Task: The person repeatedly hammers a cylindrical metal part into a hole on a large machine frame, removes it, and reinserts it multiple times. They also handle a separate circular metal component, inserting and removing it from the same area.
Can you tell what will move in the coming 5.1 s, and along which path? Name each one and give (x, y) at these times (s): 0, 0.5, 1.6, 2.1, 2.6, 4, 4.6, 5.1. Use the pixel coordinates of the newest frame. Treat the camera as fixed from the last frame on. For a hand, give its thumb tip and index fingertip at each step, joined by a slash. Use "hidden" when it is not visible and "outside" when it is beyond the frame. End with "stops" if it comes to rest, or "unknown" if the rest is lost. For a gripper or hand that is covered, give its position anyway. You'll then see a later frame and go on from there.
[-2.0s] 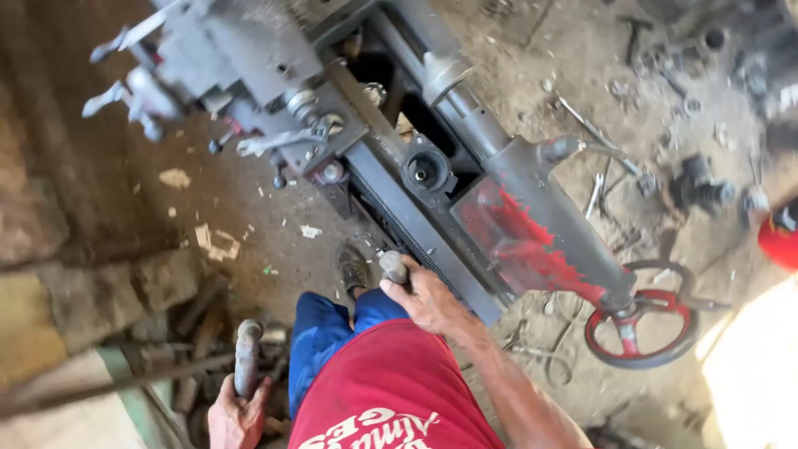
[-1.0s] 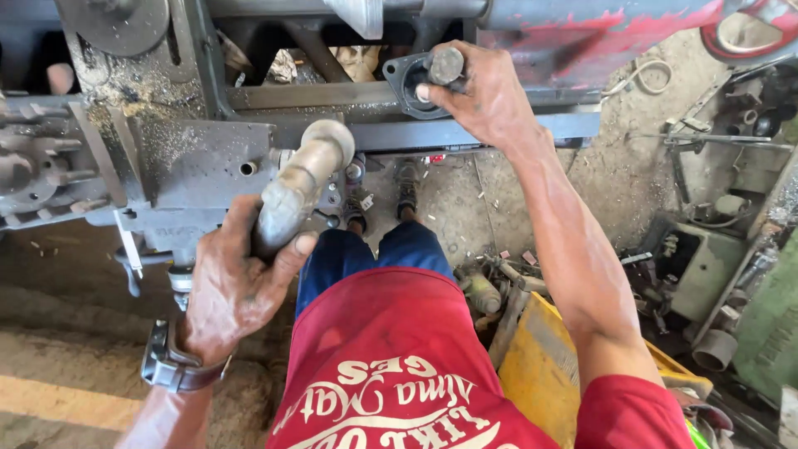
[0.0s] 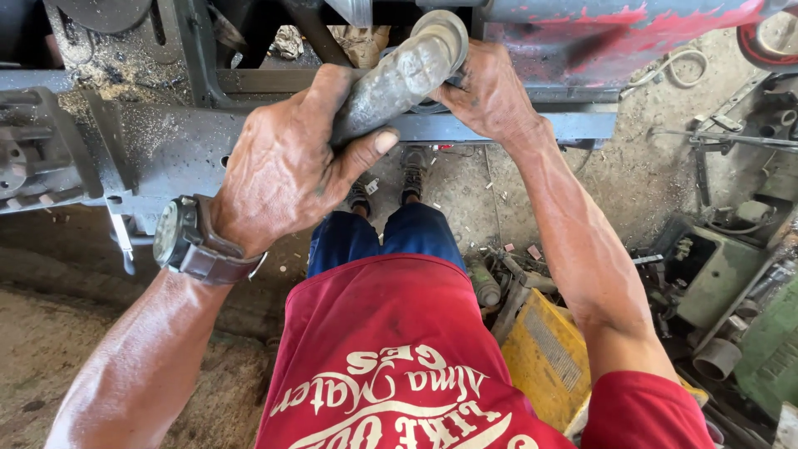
metal ball-peen hammer: (397, 80) (419, 75) (431, 60) (427, 69) (418, 75) (312, 141) (319, 137) (325, 152)
cylindrical steel punch: (447, 75) (453, 86) hidden hidden hidden (588, 177) (619, 228) (534, 222)
dark flanged metal housing: (426, 102) (401, 58) hidden (397, 55) (401, 59) (421, 77) stops
left hand: (388, 139)/(348, 100) (412, 124)/(374, 73) (421, 107)/(387, 56) (418, 115)/(385, 67) (412, 120)/(385, 59) (307, 189)/(279, 170) (315, 188)/(285, 170) (323, 192)/(302, 186)
right hand: (420, 76)/(444, 71) (426, 93)/(441, 81) (426, 95)/(457, 42) (431, 94)/(472, 59) (419, 91)/(431, 70) (621, 190)/(630, 203) (627, 253)/(698, 210) (637, 172)/(578, 206)

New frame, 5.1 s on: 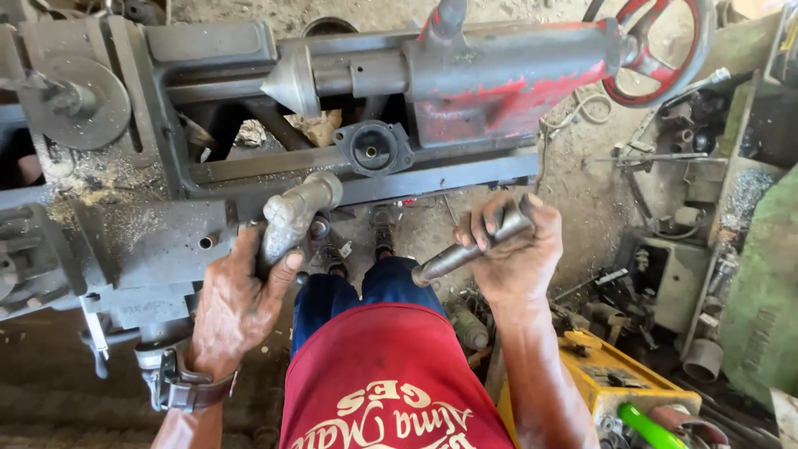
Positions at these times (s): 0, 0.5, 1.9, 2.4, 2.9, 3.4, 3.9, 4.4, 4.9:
metal ball-peen hammer: (292, 218) (293, 220) (352, 276) (285, 282) (272, 283) (280, 258) (309, 180) (263, 116) (274, 149)
cylindrical steel punch: (474, 247) (491, 242) (534, 245) (478, 163) (390, 127) (381, 135) (381, 143) (373, 141) (375, 139)
left hand: (293, 253)/(275, 251) (292, 256)/(273, 252) (351, 311)/(330, 294) (301, 315)/(283, 299) (289, 317)/(265, 304) (297, 294)/(268, 298) (315, 220)/(286, 208) (290, 197)/(278, 187) (286, 242)/(264, 228)
right hand: (539, 194)/(504, 228) (509, 208)/(509, 223) (564, 205)/(555, 225) (452, 143)/(461, 159) (355, 122)/(371, 134) (345, 130)/(359, 144) (344, 138)/(362, 150) (338, 144)/(368, 154) (339, 145)/(365, 153)

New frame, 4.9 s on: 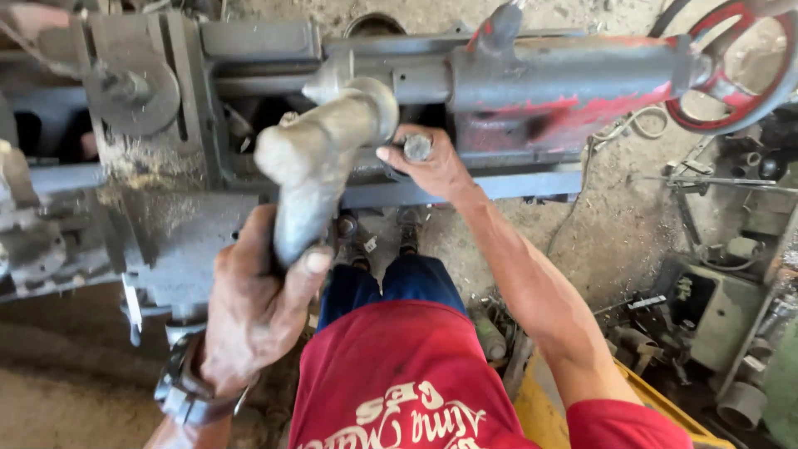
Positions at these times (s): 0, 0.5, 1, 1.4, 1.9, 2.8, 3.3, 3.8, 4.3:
metal ball-peen hammer: (318, 162) (336, 197) (389, 170) (394, 170) (385, 171) (387, 182) (386, 173) stops
left hand: (322, 258)/(301, 237) (334, 263)/(307, 253) (380, 221)/(350, 223) (387, 215)/(357, 214) (379, 216)/(348, 215) (380, 224)/(354, 225) (377, 216)/(348, 215) (380, 215)/(349, 209) (375, 209)/(353, 218)
right hand: (379, 152)/(405, 162) (382, 154)/(391, 153) (392, 156)/(398, 145) (379, 151)/(410, 160) (374, 156)/(402, 162) (409, 180)/(403, 145) (388, 175)/(397, 168) (387, 156)/(399, 152) (391, 170)/(391, 159)

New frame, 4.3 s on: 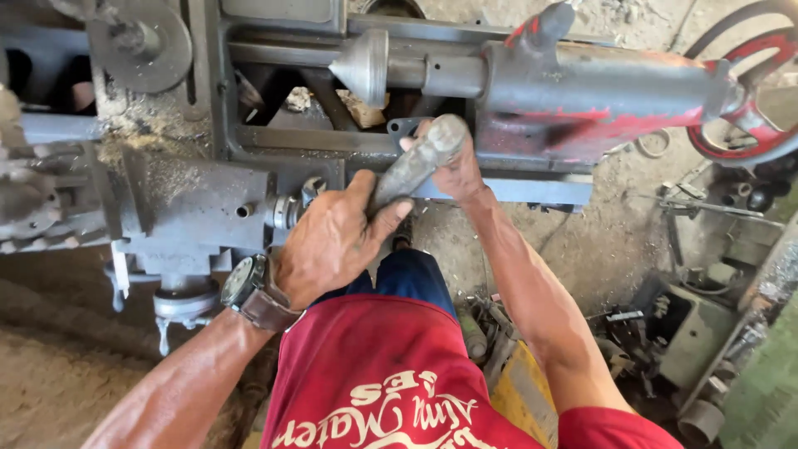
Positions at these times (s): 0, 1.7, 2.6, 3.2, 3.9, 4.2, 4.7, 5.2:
metal ball-peen hammer: (418, 162) (411, 168) (419, 163) (418, 168) (466, 156) (431, 170) (426, 155) (409, 146)
left hand: (399, 199)/(374, 205) (389, 218)/(364, 203) (387, 218)/(362, 186) (396, 214)/(367, 206) (422, 224)/(396, 207) (410, 216)/(377, 207) (398, 204)/(374, 202) (382, 198)/(356, 203)
right hand: (411, 159)/(411, 147) (401, 146)/(425, 157) (409, 143)/(422, 151) (402, 157)/(410, 155) (406, 147)/(425, 157) (409, 134)/(425, 150) (386, 141)/(399, 140) (398, 153)/(405, 136)

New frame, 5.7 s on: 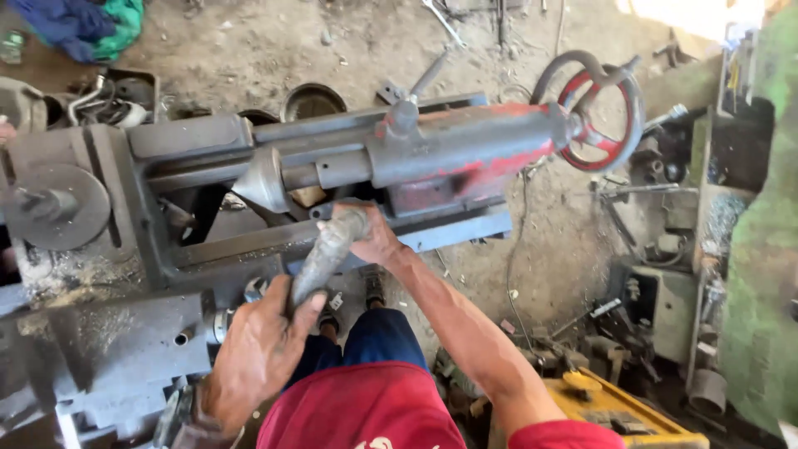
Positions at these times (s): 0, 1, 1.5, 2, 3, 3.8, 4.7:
metal ball-peen hammer: (324, 256) (328, 250) (128, 215) (25, 272) (66, 330) stops
cylindrical steel punch: hidden hidden (362, 218) (364, 211) (460, 237) (434, 257) (434, 257)
dark flanged metal housing: (322, 213) (322, 213) (322, 213) (322, 213) (322, 213) (385, 263) outside
left hand: (318, 303)/(295, 313) (320, 301)/(299, 302) (174, 266)/(152, 274) (88, 287)/(85, 289) (332, 286)/(304, 219) (402, 298)/(360, 241) outside
right hand: (330, 237)/(349, 236) (344, 234)/(353, 228) (330, 218)/(343, 225) (334, 208)/(348, 222) (510, 207)/(505, 218) (426, 259)/(402, 255) (328, 417)/(343, 379)

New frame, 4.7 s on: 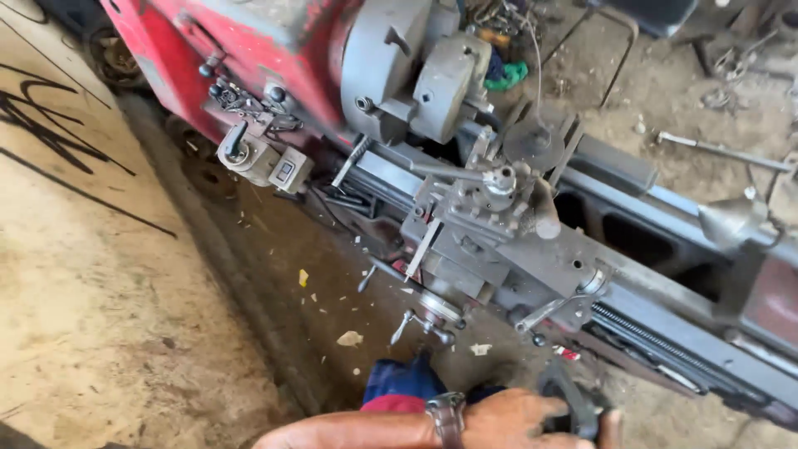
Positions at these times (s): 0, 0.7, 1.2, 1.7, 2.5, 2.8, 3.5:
dark flanged metal housing: (574, 402) (538, 430) (527, 400) (516, 373) (463, 432) outside outside
small dark metal ring: hidden (524, 422) (260, 182) (244, 33) (421, 330) (474, 424) (482, 408)
left hand: (582, 446)/(575, 432) outside/(556, 439) (293, 191)/(289, 168) (267, 37)/(265, 36) (421, 345)/(418, 340) (470, 444)/(466, 433) (485, 423)/(480, 409)
right hand: (574, 383)/(585, 367) (525, 448)/(572, 433) unknown

